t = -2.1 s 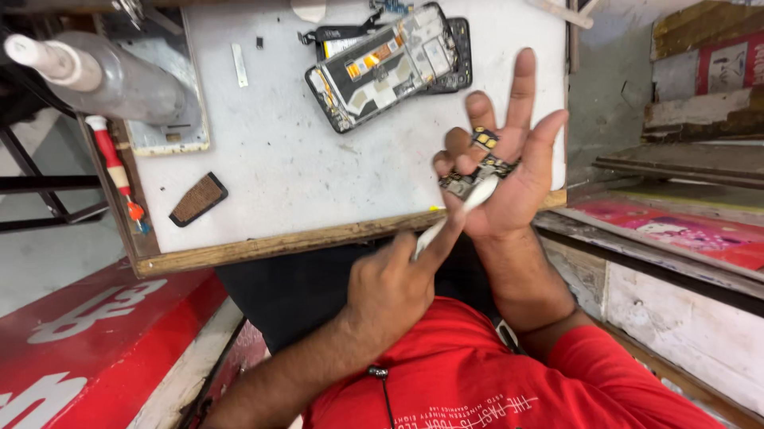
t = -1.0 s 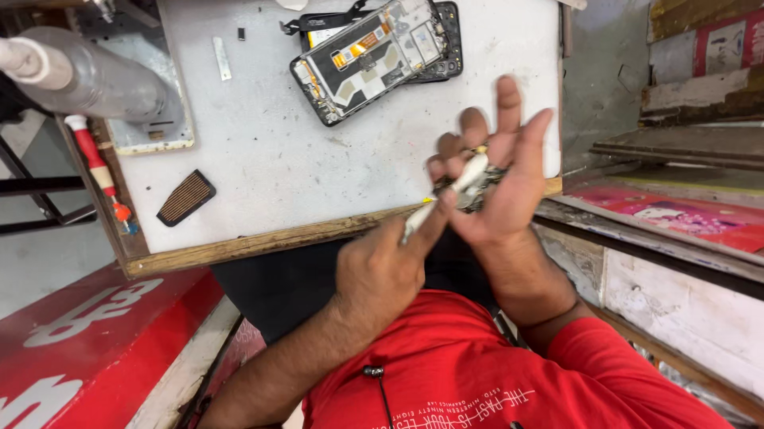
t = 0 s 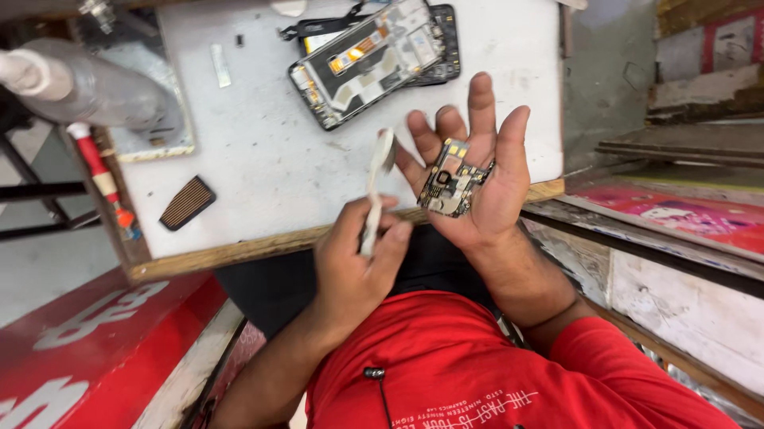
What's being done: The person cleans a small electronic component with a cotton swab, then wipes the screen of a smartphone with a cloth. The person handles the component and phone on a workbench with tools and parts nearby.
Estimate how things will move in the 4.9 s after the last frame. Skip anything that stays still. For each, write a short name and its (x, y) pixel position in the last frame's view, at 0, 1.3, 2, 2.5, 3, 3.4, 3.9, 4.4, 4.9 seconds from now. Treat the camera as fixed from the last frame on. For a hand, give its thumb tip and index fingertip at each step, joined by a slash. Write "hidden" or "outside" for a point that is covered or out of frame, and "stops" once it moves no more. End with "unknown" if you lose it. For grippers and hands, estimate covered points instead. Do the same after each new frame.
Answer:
small phone circuit board: (454, 182) (445, 161) (473, 176) (472, 180) (471, 182) (462, 177) (467, 190) (466, 191) (465, 182)
white toothbrush: (374, 217) (380, 202) (438, 244) (427, 235) (414, 223) (430, 229) (442, 238) (427, 219) (439, 233)
left hand: (399, 229)/(385, 205) (378, 226)/(395, 179) (419, 253)/(462, 222) (411, 245)/(450, 221) (399, 240)/(437, 214) (413, 247)/(448, 217) (420, 248)/(467, 215) (422, 240)/(453, 209) (423, 251)/(461, 219)
right hand: (526, 116)/(480, 86) (490, 122)/(450, 141) (514, 133)/(517, 108) (494, 155)/(519, 114) (492, 155)/(512, 118) (542, 133)/(501, 121) (560, 137)/(492, 113) (565, 138)/(492, 110) (558, 134)/(504, 107)

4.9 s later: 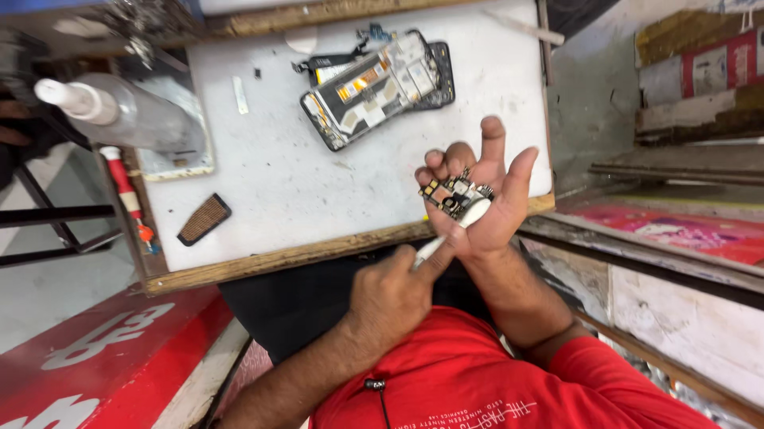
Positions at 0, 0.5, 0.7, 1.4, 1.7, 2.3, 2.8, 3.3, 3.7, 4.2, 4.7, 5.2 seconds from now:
small phone circuit board: (455, 197) (460, 188) (457, 188) (462, 194) (464, 191) (465, 191) (459, 180) (461, 185) (461, 193) (465, 176) (464, 179) (470, 186)
white toothbrush: (433, 245) (423, 234) (392, 200) (413, 225) (405, 222) (416, 234) (409, 215) (390, 205) (403, 230) (420, 233) (429, 236) (386, 210)
left hand: (419, 263)/(453, 231) (418, 263)/(450, 229) (395, 237)/(414, 197) (413, 256)/(439, 222) (408, 246)/(436, 218) (414, 258)/(439, 226) (411, 241)/(438, 214) (405, 226)/(425, 191) (400, 247)/(428, 214) (413, 240)/(449, 214) (419, 250)/(452, 214) (394, 228)/(397, 188)
right hand: (538, 151)/(486, 128) (535, 138)/(493, 113) (527, 137)/(487, 118) (537, 147)/(501, 124) (537, 140)/(499, 123) (539, 142)/(505, 124) (531, 130)/(498, 117) (528, 129)/(493, 118) (533, 143)/(498, 131) (545, 126)/(505, 109) (537, 133)/(500, 115) (537, 143)/(508, 122)

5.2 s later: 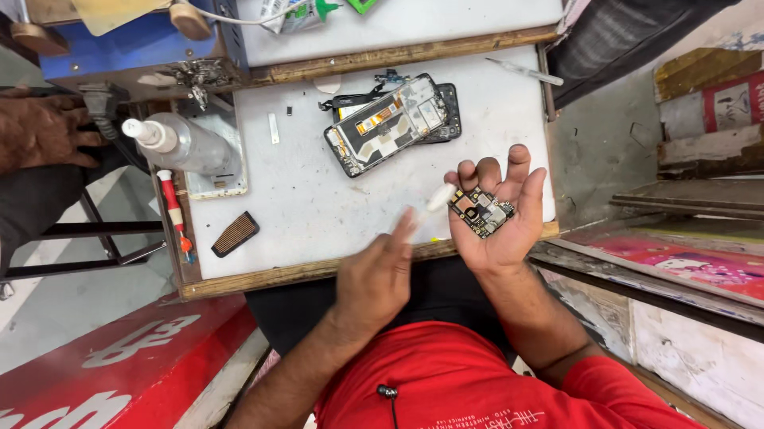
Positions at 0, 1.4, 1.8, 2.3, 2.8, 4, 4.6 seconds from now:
small phone circuit board: (481, 211) (457, 216) (463, 201) (437, 210) stops
white toothbrush: (403, 232) (422, 259) (341, 233) (298, 224) (298, 224) (298, 224) (302, 217)
clear spray bottle: (189, 147) (189, 147) (189, 147) (189, 147) (413, 284) (154, 177) (179, 145)
left hand: (410, 248)/(413, 211) (415, 283)/(440, 250) (326, 246)/(347, 217) (197, 158)/(87, 147) (433, 295)/(415, 231) (183, 180)/(60, 177) (316, 230)/(308, 204)
right hand: (542, 172)/(515, 153) (491, 179)/(476, 182) (502, 171)/(481, 159) (475, 164)/(438, 168) (486, 166)/(441, 170) (484, 174)/(440, 179) (485, 170)/(445, 173)

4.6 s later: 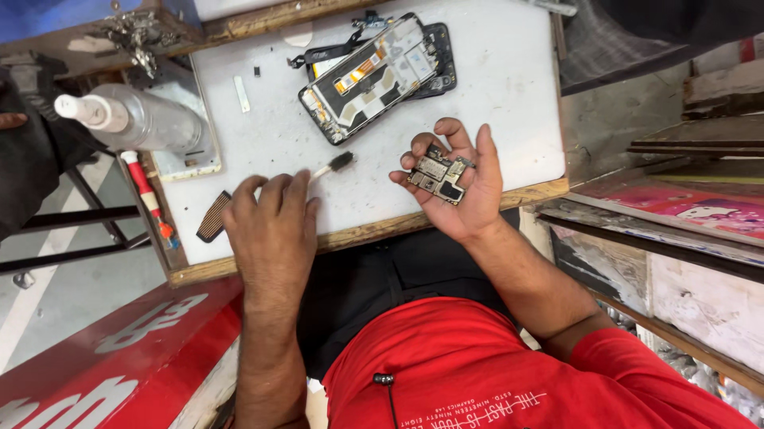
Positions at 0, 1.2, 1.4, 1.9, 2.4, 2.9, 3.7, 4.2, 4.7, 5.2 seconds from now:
small phone circuit board: (441, 175) (445, 171) (451, 166) (460, 191) (456, 189) (454, 192) (454, 184) (456, 186) (467, 185) (468, 189)
white toothbrush: (295, 188) (397, 196) (390, 190) (393, 210) (406, 214) (408, 211) (433, 228) (428, 217) (432, 218) (411, 217)
left hand: (307, 202)/(295, 174) (402, 227)/(425, 188) (403, 228)/(424, 210) (414, 233)/(430, 216) (416, 232)/(445, 201) (416, 233)/(445, 199) (418, 240)/(450, 207) (422, 241)/(445, 204) (431, 247)/(462, 212) (424, 239)/(450, 204)
right hand: (487, 127)/(443, 132) (495, 123)/(463, 119) (500, 129)/(470, 131) (513, 140)/(478, 139) (514, 145)/(470, 126) (521, 154)/(468, 133) (520, 142)/(475, 131) (518, 142)/(475, 125) (533, 145)/(489, 136) (532, 149)/(488, 145)

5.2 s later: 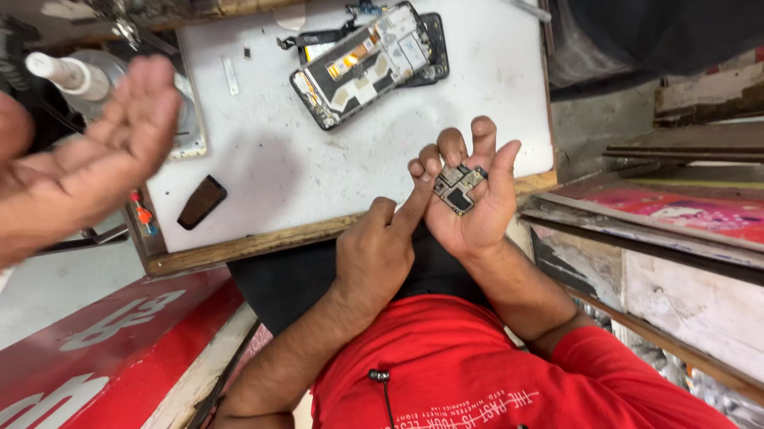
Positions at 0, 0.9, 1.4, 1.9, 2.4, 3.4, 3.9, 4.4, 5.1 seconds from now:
small phone circuit board: (458, 187) (451, 186) (453, 189) (449, 187) (445, 177) (443, 183) (445, 185) (450, 177) (445, 182)
white toothbrush: (399, 217) (420, 221) (399, 217) (417, 216) (418, 229) (420, 228) (424, 232) (427, 228) (395, 205)
left hand: (412, 238)/(439, 202) (415, 237)/(441, 207) (408, 237)/(434, 208) (412, 235)/(442, 201) (408, 236)/(434, 196) (411, 237)/(442, 201) (412, 238)/(438, 207) (415, 230)/(448, 199) (400, 226)/(430, 190)
right hand: (522, 148)/(480, 143) (517, 140)/(475, 135) (513, 148)/(470, 136) (510, 140)/(469, 129) (489, 135)/(450, 127) (505, 130)/(466, 120) (505, 135)/(467, 123) (512, 132)/(471, 125) (502, 139)/(462, 131)

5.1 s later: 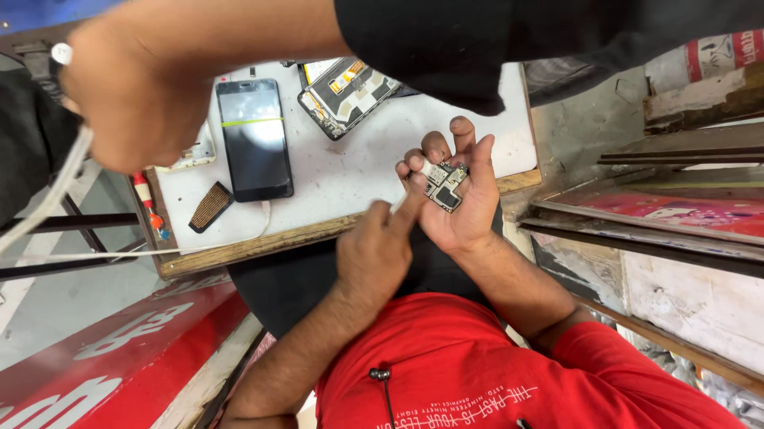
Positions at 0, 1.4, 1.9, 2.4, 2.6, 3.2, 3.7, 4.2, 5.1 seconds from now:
small phone circuit board: (444, 185) (399, 178) (400, 182) (396, 182) (397, 180) (414, 173) (420, 162) (432, 158) (412, 162)
white toothbrush: (398, 207) (367, 209) (365, 208) (380, 209) (379, 203) (376, 209) (380, 198) (386, 191) (391, 204)
left hand: (403, 228)/(430, 192) (383, 228)/(394, 187) (377, 225)/(389, 182) (393, 219)/(401, 178) (391, 221)/(405, 178) (390, 228)/(403, 198) (388, 218)/(406, 181) (398, 216)/(419, 181) (409, 197)/(402, 174)
right hand: (496, 143)/(458, 137) (433, 130)/(396, 138) (444, 133)/(392, 138) (444, 126)/(385, 127) (447, 128)/(384, 129) (464, 123)/(417, 121) (473, 108)/(429, 108) (484, 113)/(447, 111) (430, 160)/(400, 121)

